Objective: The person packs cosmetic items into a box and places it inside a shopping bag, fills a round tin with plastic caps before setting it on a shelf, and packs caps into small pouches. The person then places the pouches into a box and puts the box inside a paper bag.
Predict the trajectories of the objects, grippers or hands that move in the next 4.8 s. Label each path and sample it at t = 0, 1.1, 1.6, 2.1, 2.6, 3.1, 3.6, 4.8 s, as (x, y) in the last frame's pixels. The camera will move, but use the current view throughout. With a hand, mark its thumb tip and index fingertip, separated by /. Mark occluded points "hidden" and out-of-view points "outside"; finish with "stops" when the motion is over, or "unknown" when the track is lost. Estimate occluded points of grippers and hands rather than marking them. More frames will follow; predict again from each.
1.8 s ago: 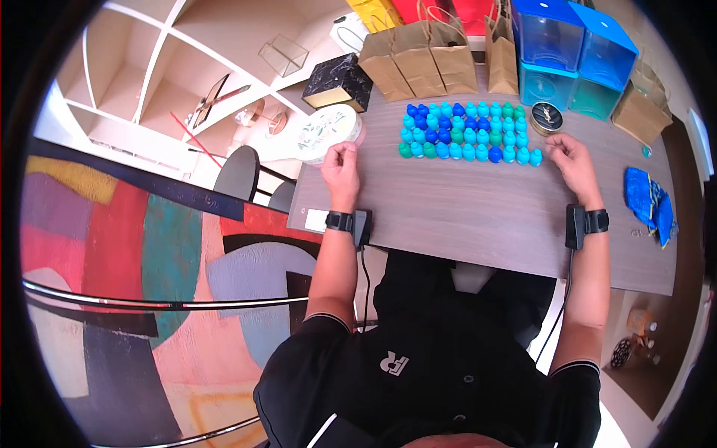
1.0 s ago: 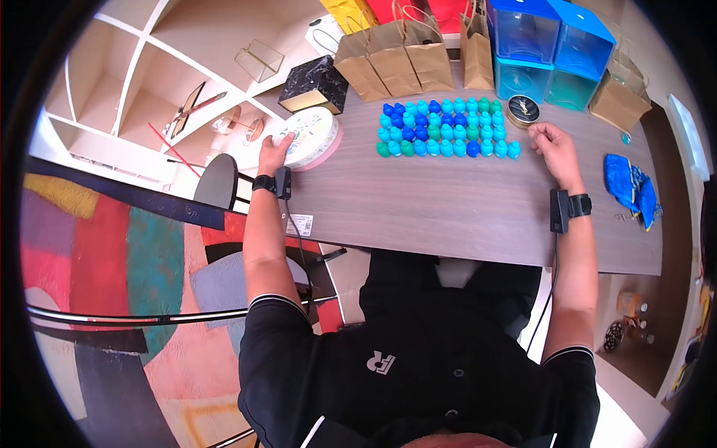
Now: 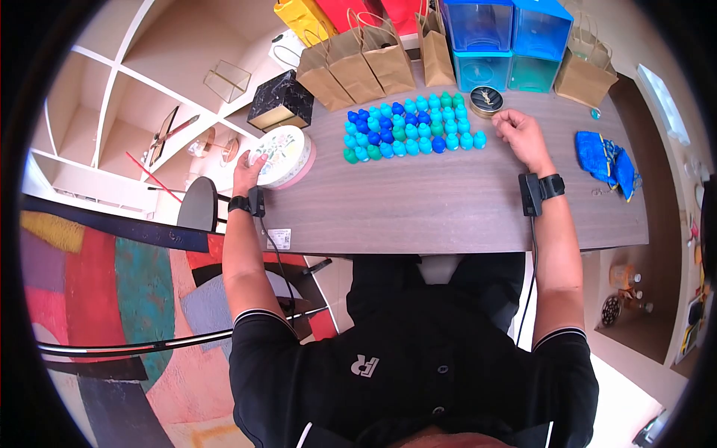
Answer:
oval floral box lid: (277, 155) (382, 216) (396, 223) (407, 221) (412, 218) stops
oval pink box base: (287, 164) (392, 218) hidden hidden hidden hidden hidden hidden
left hand: (265, 156)/(249, 152) (358, 222)/(333, 198) (397, 267)/(342, 213) (401, 262)/(354, 210) (406, 260)/(355, 207) (406, 265)/(355, 203) (409, 262)/(356, 205) (413, 267)/(352, 215)
right hand: (497, 123)/(493, 123) (446, 190)/(459, 205) (452, 191)/(460, 207) (463, 193)/(474, 207) (465, 192)/(477, 207) (467, 197)/(472, 207) (470, 196)/(474, 205) (470, 186)/(469, 199)

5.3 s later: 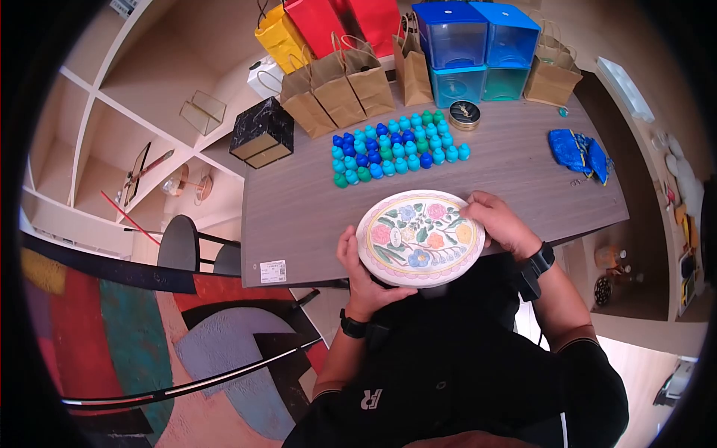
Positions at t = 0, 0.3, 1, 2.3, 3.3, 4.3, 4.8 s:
oval floral box lid: (421, 237) (430, 258) (437, 275) (427, 236) (406, 216) (407, 207) (339, 231)
oval pink box base: hidden (416, 272) (391, 291) hidden (399, 234) stops
left hand: (417, 287)/(351, 236) (397, 305)/(359, 226) (383, 320)/(378, 232) (405, 291)/(353, 219) (403, 269)/(338, 212) (406, 269)/(336, 216) (292, 255)/(274, 245)
right hand: (459, 202)/(463, 214) (431, 222)/(444, 233) (432, 225)/(440, 239) (456, 194)/(452, 208) (461, 238)/(460, 186) (460, 235)/(465, 179) (412, 250)/(397, 189)

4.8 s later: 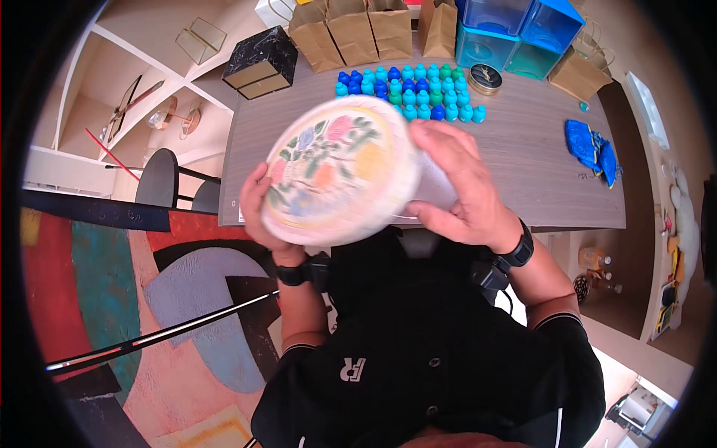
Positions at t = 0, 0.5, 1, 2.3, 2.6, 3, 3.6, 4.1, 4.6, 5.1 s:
oval floral box lid: (336, 169) (259, 152) stops
oval pink box base: (426, 185) (426, 185) (410, 168) stops
round black and gold compact: (484, 78) (484, 78) (484, 78) (433, 171) (435, 173) (449, 168) stops
teal egg-shaped cap: (478, 113) (478, 113) (478, 113) (478, 113) (478, 113) (478, 113) (477, 111) (477, 118) (461, 119) (453, 128)
teal egg-shaped cap: (465, 113) (465, 113) (465, 113) (465, 113) (465, 113) (465, 113) (465, 113) (465, 112) (444, 111) (422, 144)
left hand: (277, 192)/(258, 179) (241, 171)/(226, 178) (337, 150)/(327, 136) (363, 144)/(361, 141) stops
right hand: (422, 202)/(422, 128) (479, 166)/(490, 145) (466, 164)/(472, 146) (438, 187)/(428, 149) (440, 188)/(430, 164) (449, 166)/(441, 140) (475, 116)/(466, 100) (478, 113)/(471, 104) (465, 116)/(458, 103) (435, 140)/(433, 136)

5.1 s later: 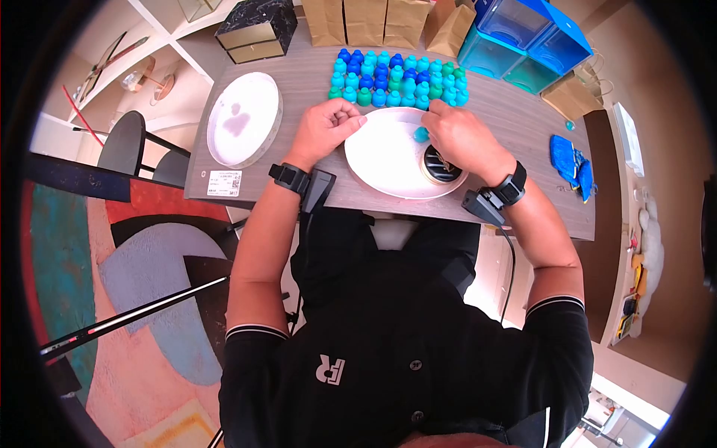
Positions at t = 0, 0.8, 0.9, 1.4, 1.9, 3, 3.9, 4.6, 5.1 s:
teal egg-shaped cap: (455, 124) (439, 135) stops
teal egg-shaped cap: hidden (449, 108) (450, 106) (448, 106) (440, 108) (412, 131) stops
dark blue egg-shaped cap: (435, 107) (435, 107) (435, 107) (435, 107) (430, 95) (397, 123) stops
teal egg-shaped cap: (422, 103) (422, 103) (422, 103) (422, 103) (422, 103) (422, 103) (421, 101) (423, 104) (409, 110)
teal egg-shaped cap: (408, 101) (408, 101) (408, 101) (408, 101) (408, 101) (408, 101) (408, 99) (411, 94) (365, 135)
right hand: (434, 132)/(433, 128) (461, 112)/(459, 97) (455, 112)/(452, 96) (447, 110)/(438, 97) (446, 103)/(440, 89) (426, 97)/(419, 84) (420, 100)/(410, 90) (425, 96)/(416, 87) (377, 133)/(366, 125)

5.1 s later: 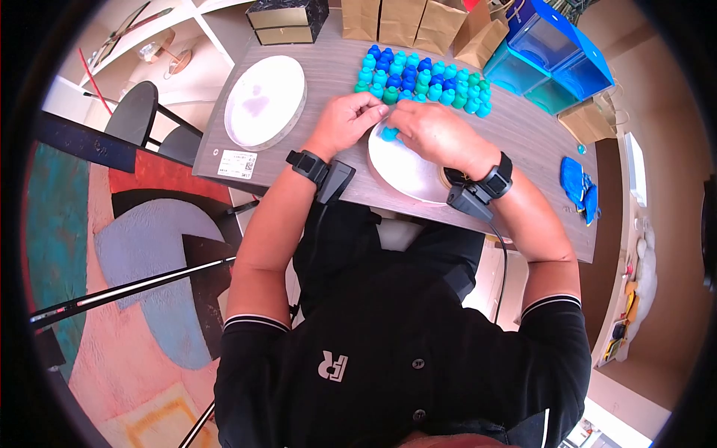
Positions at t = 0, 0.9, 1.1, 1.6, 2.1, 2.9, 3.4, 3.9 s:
teal egg-shaped cap: (434, 115) (407, 125) stops
green egg-shaped cap: (362, 88) (362, 88) (362, 88) (362, 88) (364, 84) (357, 90) (388, 118) (421, 152)
teal egg-shaped cap: (376, 91) (376, 91) (376, 91) (376, 91) (376, 91) (371, 95) (428, 156) (436, 156)
left hand: (384, 110)/(380, 111) (383, 113)/(379, 115) (384, 113)/(381, 115) (367, 96)/(368, 75) (375, 94)/(382, 81) (370, 104)/(375, 91) (423, 162)/(434, 149) (431, 163)/(437, 140)
right hand: (403, 133)/(393, 124) (405, 156)/(396, 148) (412, 148)/(402, 134) (497, 121)/(498, 116) (515, 122)/(509, 123) stops

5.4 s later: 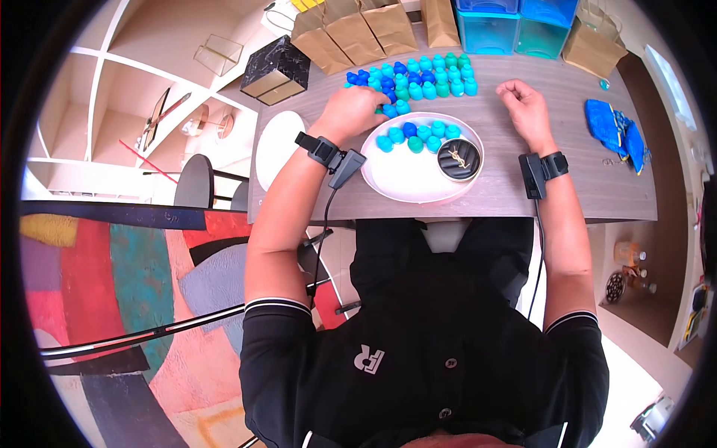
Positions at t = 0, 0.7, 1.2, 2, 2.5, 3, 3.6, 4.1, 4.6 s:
green egg-shaped cap: (379, 110) (374, 118) (360, 115) (400, 139) (400, 149) (400, 149) (400, 149) (400, 149) hidden
teal egg-shaped cap: (402, 108) (402, 108) (402, 108) (402, 108) (402, 108) (410, 105) (412, 105) (409, 106) (416, 150)
left hand: (384, 118)/(386, 107) (373, 125)/(378, 112) (364, 123)/(364, 111) (406, 142)/(403, 127) (409, 110)/(390, 100) (396, 107)/(391, 96) (405, 110)/(412, 98) (401, 106)/(405, 97) (404, 152)/(412, 140)

